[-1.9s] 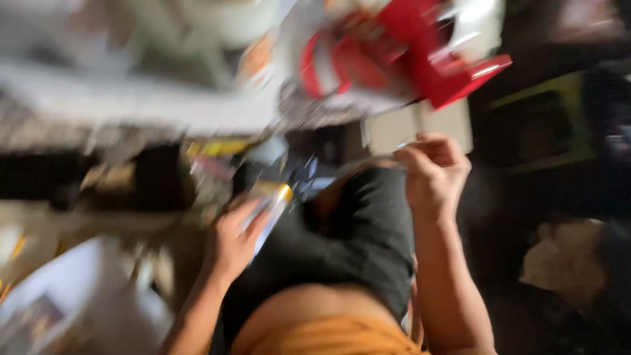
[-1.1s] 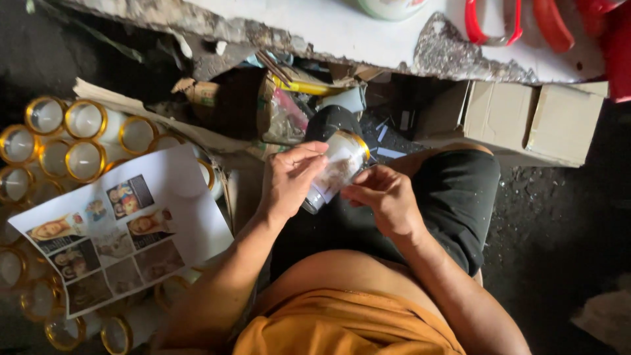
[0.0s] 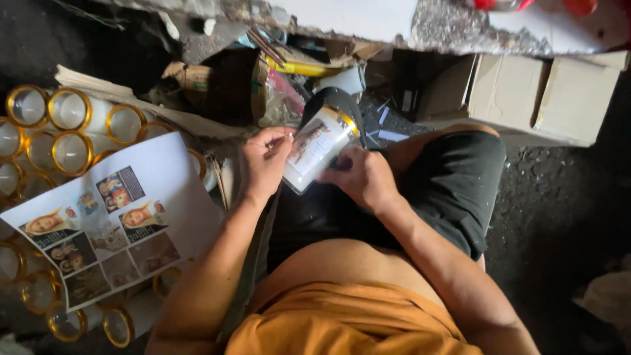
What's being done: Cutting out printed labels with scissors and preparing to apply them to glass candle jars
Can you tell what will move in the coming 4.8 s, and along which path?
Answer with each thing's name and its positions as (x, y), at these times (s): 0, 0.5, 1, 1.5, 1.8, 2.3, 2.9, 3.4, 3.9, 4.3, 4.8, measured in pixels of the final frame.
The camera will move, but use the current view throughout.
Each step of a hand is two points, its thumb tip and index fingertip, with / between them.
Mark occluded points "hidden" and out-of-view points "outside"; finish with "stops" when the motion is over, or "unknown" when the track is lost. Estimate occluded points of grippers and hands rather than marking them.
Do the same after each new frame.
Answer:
gold-rimmed glass candle jar with pale label: (319, 149) (321, 163) (335, 186) outside outside outside outside outside outside outside outside
left hand: (291, 141)/(296, 138) (301, 165)/(293, 148) (339, 224)/(335, 159) (283, 44)/outside outside outside outside outside outside outside (314, 115)/(227, 59)
right hand: (319, 172)/(342, 172) (350, 143)/(356, 125) (354, 198)/(365, 131) (358, 153)/(358, 133) (349, 151)/(354, 133) outside outside outside outside (322, 102)/(331, 25) (373, 132)/(367, 123)

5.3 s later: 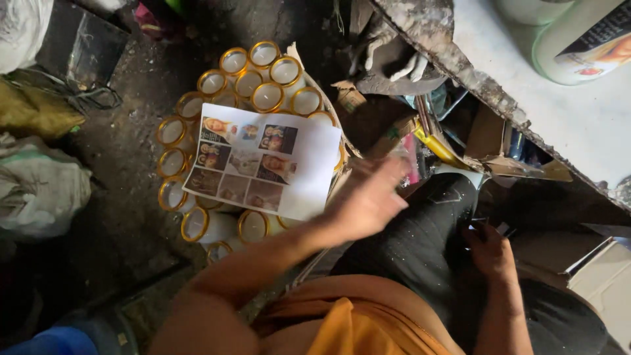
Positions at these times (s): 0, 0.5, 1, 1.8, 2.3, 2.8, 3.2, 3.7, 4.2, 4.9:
printed sheet of religious labels: (262, 162) (262, 163) (283, 149) (487, 159) (530, 139) (519, 148) (512, 159) (586, 177) (531, 188) (582, 237)
red-handled scissors: outside outside outside outside outside outside outside (607, 289) (602, 288) outside
left hand: (394, 196)/(404, 173) (212, 125)/(199, 115) (230, 109)/(225, 114) (341, 129)/(347, 105) (405, 135)/(411, 124) (400, 145)/(404, 139) (402, 158)/(404, 149) (457, 193)/(463, 171) (418, 192)/(416, 178) (421, 212)/(435, 196)
right hand: (469, 231)/(470, 225) (473, 235)/(471, 218) (432, 212)/(441, 190) (620, 208)/outside outside outside outside (610, 335)/outside (577, 305)/(608, 270) outside

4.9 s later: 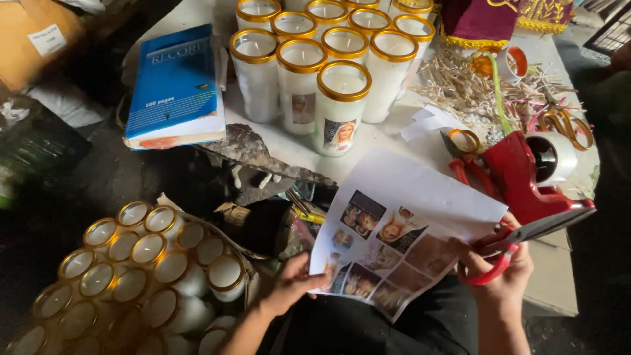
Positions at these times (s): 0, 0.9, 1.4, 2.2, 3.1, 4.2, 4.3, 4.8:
printed sheet of religious labels: (399, 235) (447, 165) (433, 160) (413, 166) (416, 168) (410, 176) (410, 180) (411, 186)
red-handled scissors: (518, 239) outside (572, 67) (430, 332) (428, 306) stops
left hand: (322, 276)/(327, 258) (361, 224)/(366, 216) (375, 213)/(381, 212) (378, 206)/(379, 204) (381, 203)/(378, 211) (384, 223)/(375, 238) (384, 228)/(374, 243) (387, 237)/(373, 254)
right hand: (456, 244)/(496, 213) (582, 115)/outside (548, 85)/(608, 37) (428, 329)/(422, 309) (426, 297)/(416, 285) (424, 303)/(414, 293) (424, 304)/(414, 297) (424, 302)/(415, 304)

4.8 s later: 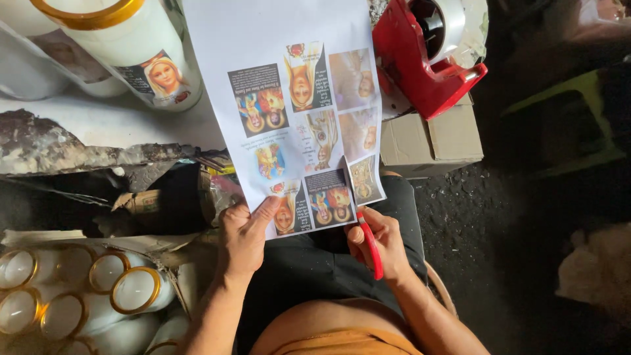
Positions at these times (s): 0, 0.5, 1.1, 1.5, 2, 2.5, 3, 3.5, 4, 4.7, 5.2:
printed sheet of religious labels: (291, 116) (292, 121) (293, 134) (301, 141) (300, 162) (299, 167) (300, 175) (296, 171) (294, 139) (270, 95) (278, 149)
red-handled scissors: (361, 219) (358, 216) (359, 215) (361, 214) (361, 221) (360, 216) (359, 215) (358, 200) (353, 148) (399, 156) (363, 167)
left hand: (284, 190)/(276, 215) (287, 201)/(282, 223) (282, 223)/(286, 211) (285, 230)/(288, 220) (266, 173)/(253, 195) (288, 182)/(277, 206) (291, 193)/(283, 212) (293, 192)/(285, 213) (271, 162)/(278, 150) (237, 126)/(244, 132) (252, 176)/(259, 159)
right hand: (351, 230)/(345, 232) (349, 228)/(346, 229) (355, 231)/(336, 220) (355, 226)/(358, 234) (349, 235)/(350, 234) (350, 233)/(346, 224) (349, 228)/(343, 221) (347, 216)/(340, 200) (346, 162)/(341, 169) (397, 176)/(361, 148) (369, 187)/(361, 193)

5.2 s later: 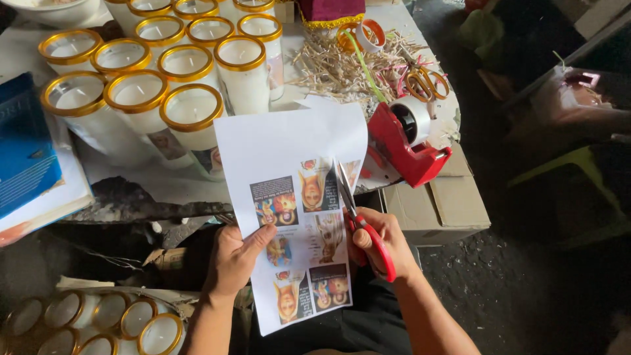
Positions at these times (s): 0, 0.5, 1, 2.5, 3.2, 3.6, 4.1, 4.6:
printed sheet of religious labels: (294, 207) (304, 213) (305, 211) (333, 149) (322, 140) (329, 146) stops
red-handled scissors: (357, 221) (356, 214) (353, 212) (359, 213) (383, 219) (367, 263) (362, 248) (365, 238)
paper strip of three labels: hidden hidden hidden hidden (286, 188) (285, 205) (284, 208) (287, 203)
left hand: (273, 227)/(279, 215) (283, 234)/(288, 223) (282, 234)/(288, 224) (315, 110)/(326, 108) (337, 194)/(344, 207) (339, 202)/(342, 204) stops
right hand: (359, 234)/(358, 243) (353, 225)/(367, 234) (347, 223)/(363, 232) (347, 223)/(364, 187) (358, 232)/(373, 197) (354, 267)/(351, 252) (348, 252)/(346, 237) (350, 241)/(348, 233)

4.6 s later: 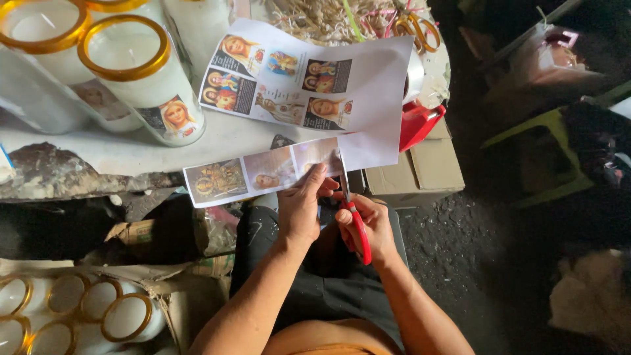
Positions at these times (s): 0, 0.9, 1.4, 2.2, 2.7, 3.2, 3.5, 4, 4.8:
red-handled scissors: (351, 207) (354, 189) (328, 198) (327, 211) (314, 226) (319, 257) (318, 260) (319, 258) (320, 255)
paper strip of three labels: (264, 172) (265, 169) (288, 220) (267, 231) (257, 244) (248, 243) (250, 244) (253, 245) (262, 247)
left hand: (325, 166)/(327, 168) (326, 163)/(328, 168) (303, 269)/(273, 275) (260, 215)/(257, 233) (257, 223)/(245, 248) (249, 212)/(241, 242) (253, 215)/(242, 244) (258, 217)/(247, 245) (268, 217)/(256, 246)
right hand: (334, 211)/(332, 203) (338, 194)/(340, 201) (299, 215)/(307, 198) (293, 222)/(304, 203) (294, 240)/(297, 223) (302, 278)/(300, 261) (302, 279)/(302, 263) (303, 276)/(304, 264) (304, 271)/(310, 265)

